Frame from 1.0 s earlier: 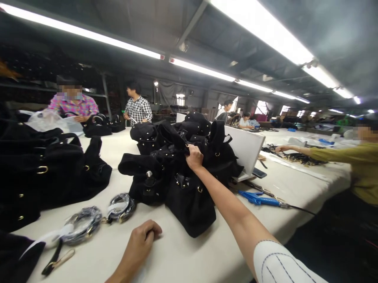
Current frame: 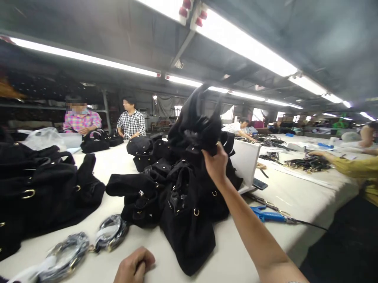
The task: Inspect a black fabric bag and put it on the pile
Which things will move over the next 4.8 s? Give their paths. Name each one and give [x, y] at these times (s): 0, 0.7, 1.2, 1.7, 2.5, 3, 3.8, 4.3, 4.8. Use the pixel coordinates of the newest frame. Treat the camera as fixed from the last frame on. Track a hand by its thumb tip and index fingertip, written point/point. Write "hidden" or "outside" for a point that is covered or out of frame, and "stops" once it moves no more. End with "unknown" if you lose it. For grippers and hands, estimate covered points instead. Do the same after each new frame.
black fabric bag with gold rings: [195, 134] [171, 175] [174, 172] [175, 180] [170, 186] [173, 183] [179, 221] outside outside
coiled strap in clear plastic: [110, 233] [110, 233] [110, 233] [110, 233] [110, 233] [110, 233] [110, 233] [107, 236] [104, 240]
right hand: [204, 153]/[206, 148] [180, 179]/[177, 169] [195, 155]/[198, 152] unknown

